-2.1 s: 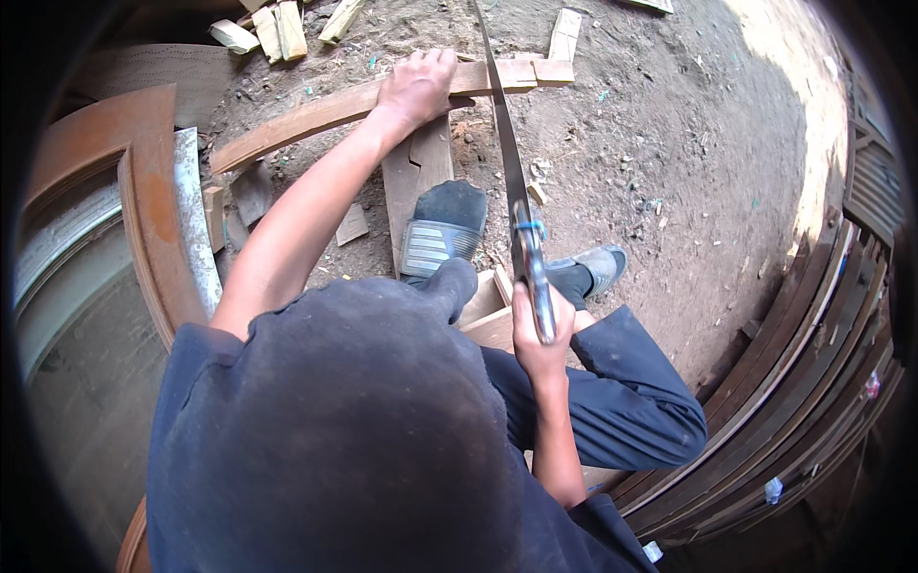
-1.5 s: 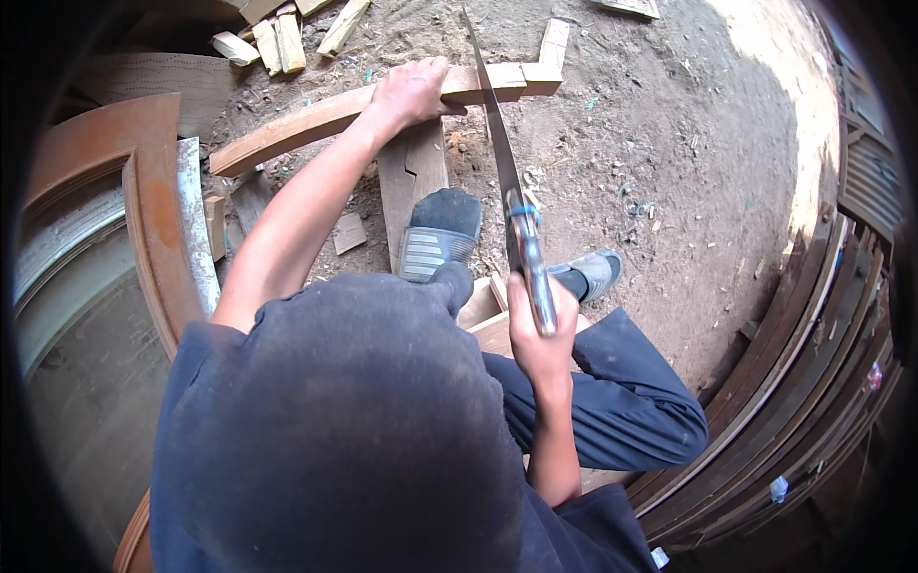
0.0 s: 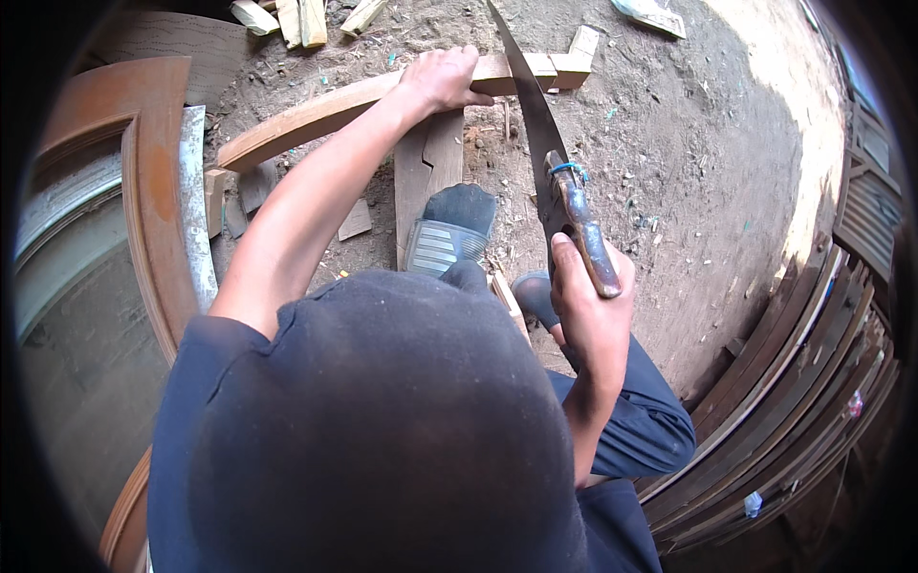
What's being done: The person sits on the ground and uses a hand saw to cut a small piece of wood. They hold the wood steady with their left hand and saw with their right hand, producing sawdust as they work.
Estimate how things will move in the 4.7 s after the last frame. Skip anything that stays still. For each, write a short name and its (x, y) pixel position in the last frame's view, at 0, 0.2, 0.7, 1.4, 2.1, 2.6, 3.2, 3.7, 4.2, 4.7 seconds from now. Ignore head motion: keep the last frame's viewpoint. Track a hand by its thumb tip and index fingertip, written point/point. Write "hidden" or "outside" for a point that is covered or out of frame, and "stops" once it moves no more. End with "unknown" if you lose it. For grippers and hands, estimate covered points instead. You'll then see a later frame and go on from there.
hand saw with blue band on handle: (546, 146) (562, 194) (563, 182) (536, 122) (539, 161) (544, 187) (538, 197) (544, 208) (538, 210) (547, 208)
long curved wooden piece with notched end: (390, 92) (401, 84) (397, 87) (403, 85) (401, 90) (403, 86) (401, 113) (389, 119) (409, 123) (398, 119)
left hand: (492, 99)/(461, 63) (497, 99)/(470, 63) (493, 102)/(466, 62) (481, 102)/(469, 65) (467, 93)/(471, 70) (474, 95)/(471, 67) (478, 135)/(472, 92) (399, 137)/(375, 97) (485, 141)/(474, 97) (468, 136)/(467, 102)
right hand: (559, 239)/(561, 271) (568, 312)/(571, 340) (580, 289)/(577, 316) (528, 209)/(528, 232) (537, 257)/(537, 280) (540, 290)/(541, 308) (529, 283)/(524, 294) (529, 289)/(525, 299) (525, 276)/(524, 284) (541, 299)/(541, 315)

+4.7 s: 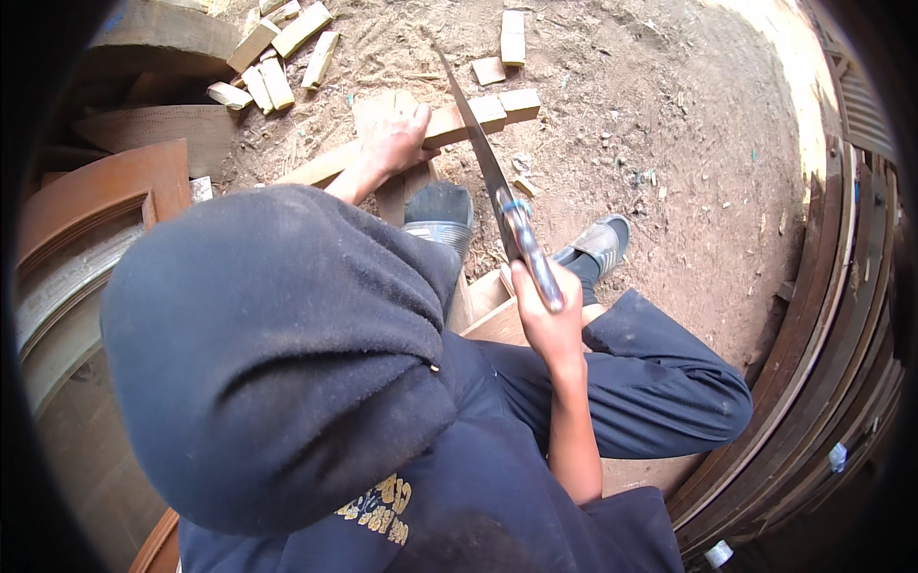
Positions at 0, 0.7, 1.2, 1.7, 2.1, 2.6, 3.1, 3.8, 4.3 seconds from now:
hand saw with blue band on handle: (495, 179) (485, 186) (478, 161) (488, 174) (483, 159) (482, 162) (484, 174) (476, 137) (470, 123)
long curved wooden piece with notched end: (366, 152) (369, 155) (363, 134) (361, 135) (368, 129) stops
left hand: (431, 148)/(420, 119) (437, 148)/(426, 121) (420, 125)/(407, 103) (427, 128)/(411, 102) (421, 129)/(418, 106) (419, 127)/(419, 102) (420, 125)/(417, 101) stops
right hand: (518, 268)/(524, 285) (503, 275)/(510, 293) (491, 238)/(495, 250) (508, 259)/(512, 266) (503, 253)/(506, 262) (498, 254)/(500, 266) (498, 271)/(500, 279) (487, 215)/(491, 228) (481, 197)/(485, 212)

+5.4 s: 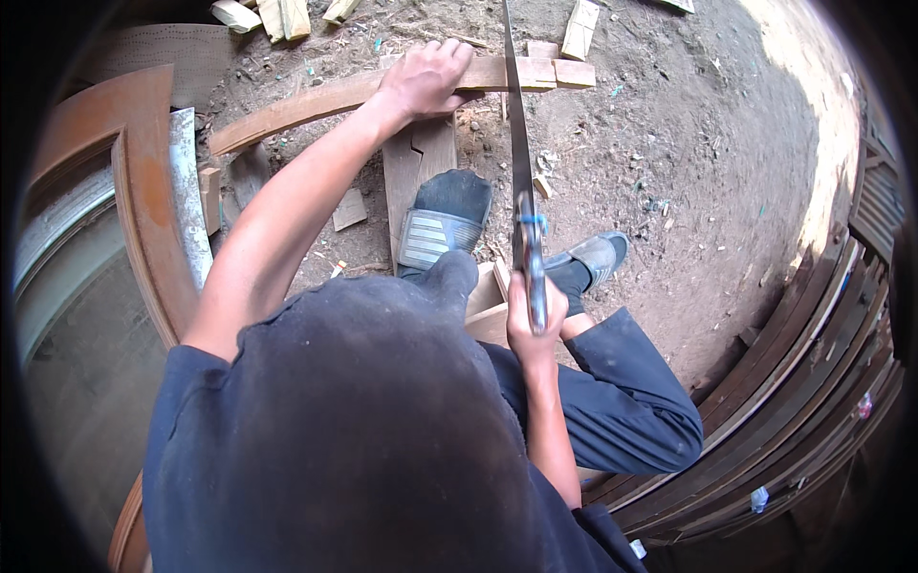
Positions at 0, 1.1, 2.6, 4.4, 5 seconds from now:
hand saw with blue band on handle: (522, 175) (523, 155) (526, 102) (517, 80) (526, 156)
right hand: (515, 278)/(516, 289) (515, 262)/(516, 276) (522, 188)/(521, 200) (519, 176)/(520, 199) (520, 253)/(518, 257)

